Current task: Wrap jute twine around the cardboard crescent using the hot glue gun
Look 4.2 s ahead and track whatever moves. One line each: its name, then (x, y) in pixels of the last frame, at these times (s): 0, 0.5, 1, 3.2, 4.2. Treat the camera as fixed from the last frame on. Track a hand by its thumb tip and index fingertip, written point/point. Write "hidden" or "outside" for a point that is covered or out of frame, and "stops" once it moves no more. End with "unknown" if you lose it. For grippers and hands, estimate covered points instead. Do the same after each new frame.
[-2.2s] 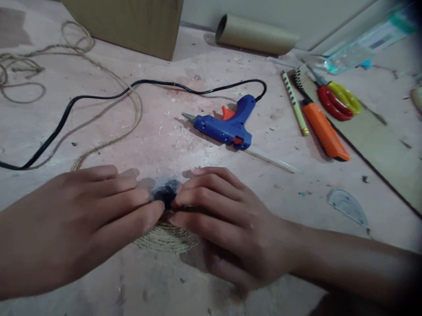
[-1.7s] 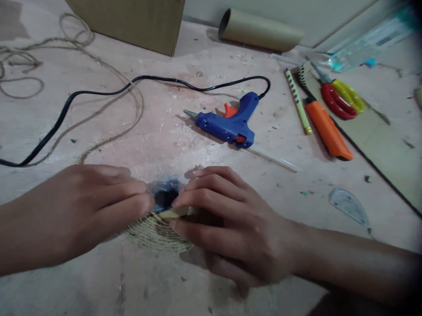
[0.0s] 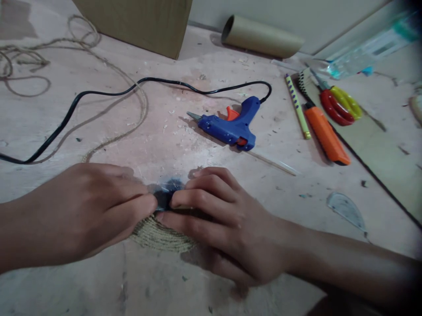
twine-covered cardboard crescent: (157, 235) (157, 236) (160, 235) (167, 235) (168, 237)
right hand: (191, 240)/(159, 219) (189, 239)/(157, 217) (193, 242)/(160, 213) (193, 242)/(178, 232) (200, 233)/(176, 230)

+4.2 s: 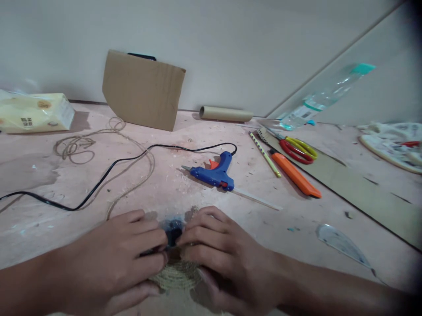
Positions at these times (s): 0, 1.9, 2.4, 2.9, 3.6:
twine-covered cardboard crescent: (173, 274) (90, 193) (99, 203) (101, 214) (103, 214)
red and yellow scissors: (292, 147) (288, 134) (258, 174) (215, 229) (208, 231)
left hand: (165, 280)/(168, 269) (147, 205)/(134, 206) (154, 215)/(144, 218) (163, 229)/(146, 231) (163, 231)/(140, 238)
right hand: (200, 270)/(179, 264) (262, 136)/(276, 128) unknown

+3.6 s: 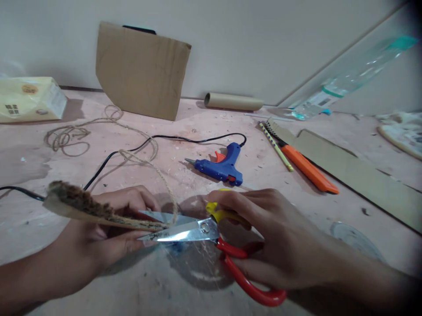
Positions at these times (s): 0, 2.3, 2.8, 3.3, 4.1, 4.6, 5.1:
twine-covered cardboard crescent: (96, 213) hidden hidden (149, 261) (149, 261) (153, 269) (151, 268)
red and yellow scissors: (216, 232) (213, 245) (221, 224) (216, 226) (250, 175) (272, 139) (272, 139)
blue hot glue gun: (221, 168) (221, 168) (221, 168) (221, 168) (221, 168) (221, 168) (224, 176)
right hand: (211, 240)/(203, 212) (214, 262)/(200, 219) (202, 246)/(207, 197) (202, 237)/(205, 204) (231, 179)/(238, 156) (277, 126)/(281, 116) (224, 173)/(205, 164)

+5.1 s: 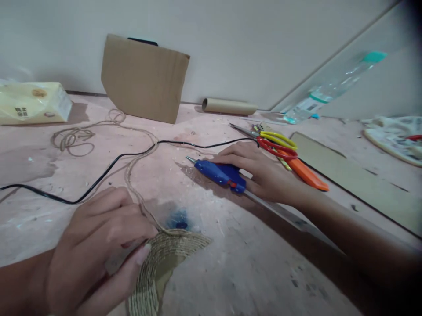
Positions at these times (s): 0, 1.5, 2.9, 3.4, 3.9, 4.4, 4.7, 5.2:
twine-covered cardboard crescent: (158, 256) (167, 263) (172, 249) stops
blue hot glue gun: (223, 174) (251, 307) (243, 290) (243, 290) (244, 289) (243, 288) (243, 287) (242, 284)
left hand: (139, 241)/(154, 240) (165, 252)/(144, 261) (156, 251)/(177, 238) (154, 249)/(175, 238) (156, 259)/(179, 237) stops
right hand: (223, 172)/(204, 163) (235, 310)/(220, 265) (219, 261)/(222, 260) (221, 261)/(222, 262) (217, 256)/(222, 257) (223, 259)/(223, 260) (222, 256)/(225, 259) (231, 258)/(223, 258)

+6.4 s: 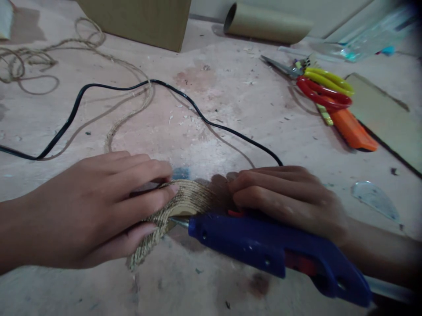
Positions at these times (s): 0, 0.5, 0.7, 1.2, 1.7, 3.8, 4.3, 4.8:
jute twine: (152, 89) (152, 89) (152, 89) (152, 89) (152, 89) (132, 97) (134, 96) (139, 94)
blue hot glue gun: (270, 246) (272, 240) (271, 237) (276, 233) hidden (262, 129) stops
left hand: (149, 220)/(176, 197) (147, 219)/(176, 198) (150, 219)/(177, 198) (147, 216)/(179, 198) (152, 218)/(175, 198) (157, 232)/(137, 248) (171, 233)/(135, 256) (164, 207)/(160, 221)
right hand: (233, 212)/(233, 208) (235, 200)/(235, 206) (235, 201)/(236, 205) (245, 202)/(237, 202) unknown

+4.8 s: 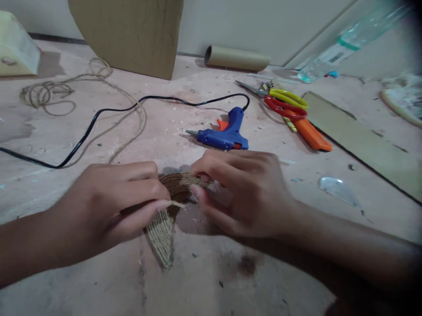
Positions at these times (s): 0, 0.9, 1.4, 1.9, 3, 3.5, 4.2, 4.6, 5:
twine-covered cardboard crescent: (170, 191) (162, 224) (159, 219) (157, 219) (157, 219) (155, 220) (156, 220) (154, 220) (153, 219)
left hand: (165, 196)/(162, 211) (154, 194)/(158, 211) (155, 196)/(152, 213) (156, 194)/(151, 214) (154, 193)/(149, 212) (155, 194)/(146, 214) (154, 194)/(148, 212) (152, 193)/(147, 213) (151, 192)/(148, 208)
right hand: (197, 183)/(196, 185) (180, 207)/(186, 221) (181, 207)/(177, 217) (177, 216)/(179, 221) (171, 226)/(179, 225) (171, 228)/(177, 224) (172, 230)/(171, 222) (172, 232)/(168, 221) (172, 228)/(166, 219)

